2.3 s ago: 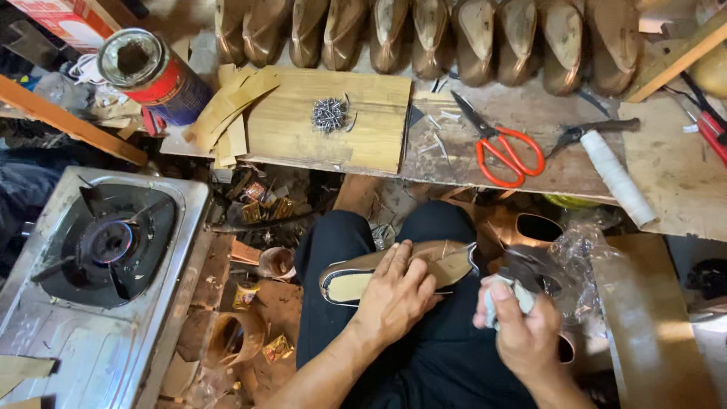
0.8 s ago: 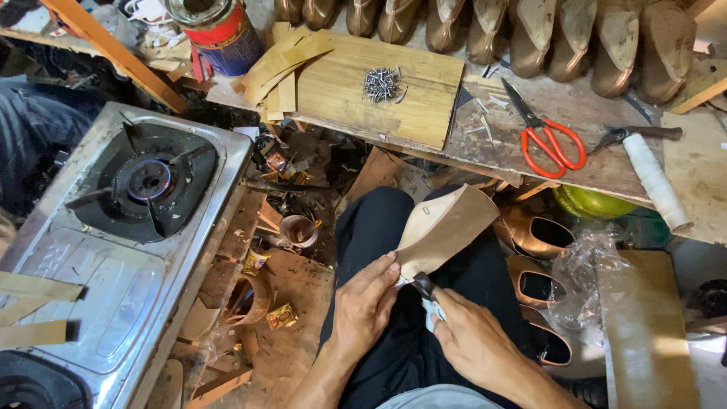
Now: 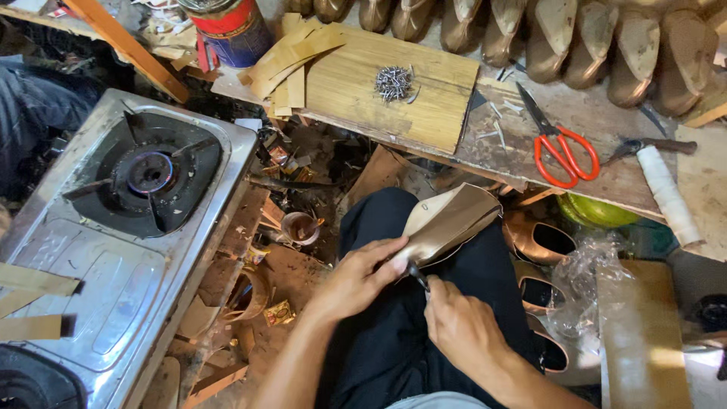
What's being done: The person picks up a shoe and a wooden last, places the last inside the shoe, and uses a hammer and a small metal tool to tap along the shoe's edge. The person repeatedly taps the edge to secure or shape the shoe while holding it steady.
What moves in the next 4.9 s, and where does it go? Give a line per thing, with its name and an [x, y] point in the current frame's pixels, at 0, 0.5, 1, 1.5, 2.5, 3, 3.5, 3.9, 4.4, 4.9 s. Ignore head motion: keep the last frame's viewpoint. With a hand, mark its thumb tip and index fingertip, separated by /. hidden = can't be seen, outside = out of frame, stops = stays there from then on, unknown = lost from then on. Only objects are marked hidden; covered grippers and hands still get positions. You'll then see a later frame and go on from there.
bronze shoe on a wooden last: [434, 233] [437, 231] [432, 223] [435, 227] [434, 225] [429, 225] [425, 299] [465, 313] [454, 312] [458, 311]
metal pincers with cloth-wrapped handles: [420, 279] [445, 282] [433, 263] [441, 279] [441, 278] [436, 271] [504, 294] [505, 305] [479, 269] [500, 291]
left hand: [404, 268]/[406, 240] [407, 266]/[408, 240] [397, 244]/[399, 224] [408, 246]/[401, 232] [392, 261]/[394, 217] [389, 270]/[391, 218] [421, 270]/[417, 231] [481, 295]/[468, 241] [471, 279]/[457, 232] [475, 261]/[476, 232]
right hand: [434, 301]/[435, 282] [451, 297]/[445, 282] [433, 278]/[436, 267] [446, 298]/[447, 287] [430, 282]/[440, 278] [428, 277]/[441, 280] [494, 296]/[483, 285] [511, 319]/[494, 302] [512, 304]/[493, 252] [493, 306]/[493, 280]

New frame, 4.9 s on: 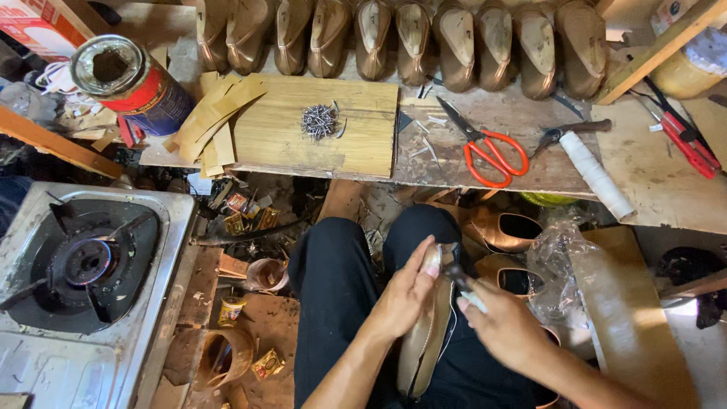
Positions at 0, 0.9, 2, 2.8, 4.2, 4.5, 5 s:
bronze shoe on a wooden last: [427, 320] [432, 323] [439, 327] [440, 331] [433, 332] [429, 332] [421, 332]
metal pincers with cloth-wrapped handles: [466, 290] [471, 294] [468, 263] [488, 302] [469, 298] [462, 299] [448, 292]
left hand: [432, 269]/[429, 238] [438, 268]/[438, 244] [446, 267]/[449, 249] [447, 276]/[448, 254] [444, 274]/[449, 252] [445, 270]/[450, 254] [436, 269]/[441, 256]
right hand: [462, 307]/[457, 281] [467, 310]/[464, 277] [461, 274]/[466, 238] [480, 314]/[475, 320] [472, 316]/[474, 276] [465, 316]/[472, 278] [453, 317]/[462, 277]

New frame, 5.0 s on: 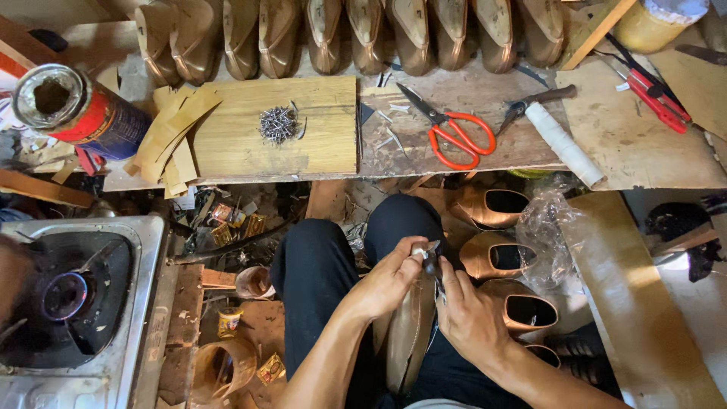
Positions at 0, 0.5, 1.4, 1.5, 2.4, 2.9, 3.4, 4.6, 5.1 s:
bronze shoe on a wooden last: [409, 318] [419, 324] [415, 328] [411, 328] [383, 326] [384, 316] [392, 303] stops
metal pincers with cloth-wrapped handles: [435, 275] [448, 294] [445, 291] [443, 293] [393, 303] [423, 358] [411, 360] stops
hammer with white-wrapped handle: [559, 137] [559, 137] [559, 137] [559, 137] [559, 137] [559, 137] [547, 126] [419, 255] [425, 261]
left hand: [417, 254]/[423, 240] [416, 269]/[419, 247] [415, 291]/[411, 246] [412, 287]/[414, 247] [364, 285]/[375, 257] [357, 273]/[365, 255] [352, 226]/[390, 228] [343, 226]/[390, 225] [337, 224]/[392, 223]
right hand: [441, 299]/[445, 259] [448, 315]/[443, 272] [451, 313]/[450, 294] [450, 313]/[449, 291] [407, 325]/[404, 286] [416, 368]/[421, 324] [543, 132]/[559, 108] [415, 273]/[416, 250] [421, 280]/[420, 255]

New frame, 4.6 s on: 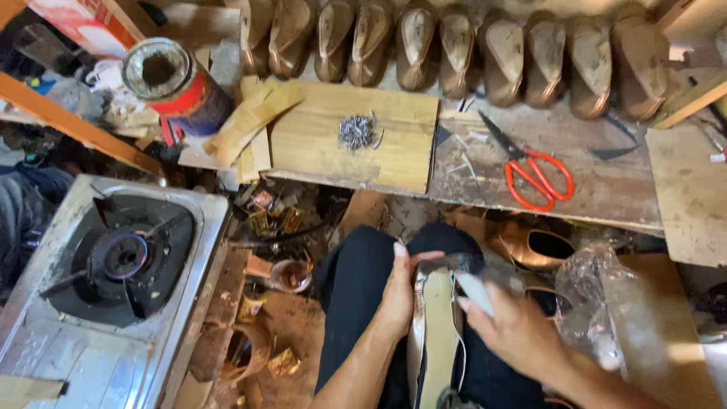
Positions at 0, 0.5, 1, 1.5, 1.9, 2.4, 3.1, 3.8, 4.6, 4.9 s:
bronze shoe on a wooden last: [436, 339] [436, 341] [434, 336] [433, 335] [433, 331] [429, 341] [428, 346] [461, 365] [471, 356] [488, 371]
metal pincers with cloth-wrapped handles: [457, 402] [457, 402] [457, 402] [457, 402] [457, 402] [457, 402] [540, 368] [574, 405] [531, 391] [544, 376]
hammer with white-wrapped handle: [479, 298] [496, 309] [539, 384] [476, 302] [490, 273] [563, 179] [572, 191] stops
left hand: [396, 247]/[441, 254] [390, 243]/[445, 254] [386, 245]/[442, 253] [392, 242]/[439, 252] [400, 243]/[436, 245] [435, 269]/[421, 261] [430, 311]/[418, 265] [477, 368]/[458, 306] [485, 378]/[470, 314] [503, 392]/[488, 330]
right hand: [464, 312]/[468, 287] [477, 323]/[478, 297] [482, 363]/[473, 332] [462, 319]/[462, 294] [481, 290]/[490, 276] [553, 208]/[559, 183] [576, 388]/[505, 343] outside/[522, 335] outside/[503, 391] outside/[554, 388]

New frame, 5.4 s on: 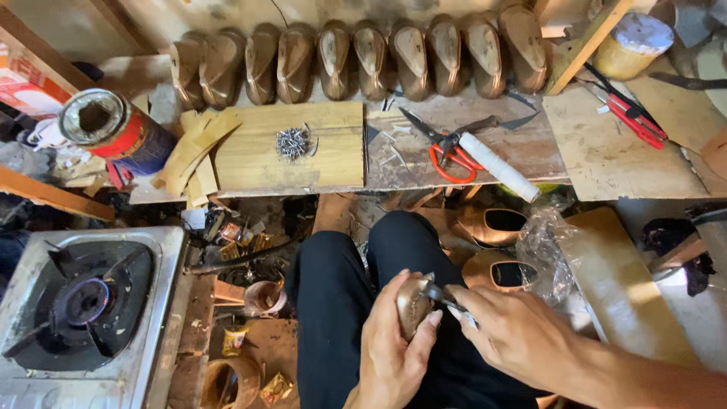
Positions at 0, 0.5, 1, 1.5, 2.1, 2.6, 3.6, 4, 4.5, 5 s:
bronze shoe on a wooden last: [412, 309] [346, 261] [351, 275] [371, 276] [358, 283] [360, 269] [345, 271] [366, 274] [351, 277] [349, 282]
metal pincers with cloth-wrapped handles: [452, 304] [365, 245] [377, 276] [412, 276] [410, 286] [390, 265] [382, 274] [398, 274] [383, 271] [371, 275]
left hand: [436, 315]/[405, 271] [322, 264]/[324, 227] [337, 251]/[349, 237] [380, 286]/[368, 253] [360, 286]/[353, 252] [371, 281]/[359, 244] [337, 263]/[346, 245] [371, 281]/[361, 251] [340, 265]/[344, 244] [332, 269]/[343, 249]
right hand: [460, 324]/[452, 293] [394, 258]/[369, 224] [392, 294]/[377, 247] [451, 292]/[403, 258] [426, 297]/[429, 291] [432, 278]/[378, 247] [400, 289]/[378, 252] [441, 293]/[392, 252] [411, 291]/[370, 250] [398, 287]/[366, 246]

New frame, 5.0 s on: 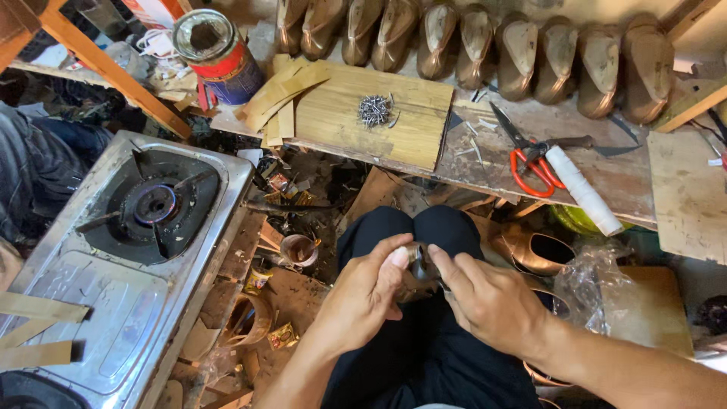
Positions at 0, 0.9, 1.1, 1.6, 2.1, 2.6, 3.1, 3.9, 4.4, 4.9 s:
bronze shoe on a wooden last: [411, 275] [417, 280] [419, 282] [425, 292] [418, 299] [415, 298] [413, 303] [414, 310] [414, 311] [408, 306]
metal pincers with cloth-wrapped handles: [434, 275] [442, 295] [434, 301] [434, 316] [433, 336] [428, 346] [431, 361] [428, 378] [437, 384] [422, 375]
left hand: [400, 258]/[410, 241] [406, 276]/[409, 254] [403, 279]/[408, 257] [413, 297]/[412, 269] [407, 313]/[404, 286] [403, 322]/[398, 296] [402, 336]/[402, 306] [403, 355]/[400, 323] [405, 361]/[402, 328] [388, 346]/[389, 321]
right hand: [451, 294]/[434, 244] [461, 325]/[436, 271] [459, 322]/[441, 274] [463, 349]/[443, 293] [442, 367]/[429, 307] [438, 376]/[428, 319] [427, 381]/[421, 339] [433, 402]/[429, 348] [441, 408]/[428, 362] [418, 397]/[410, 362]

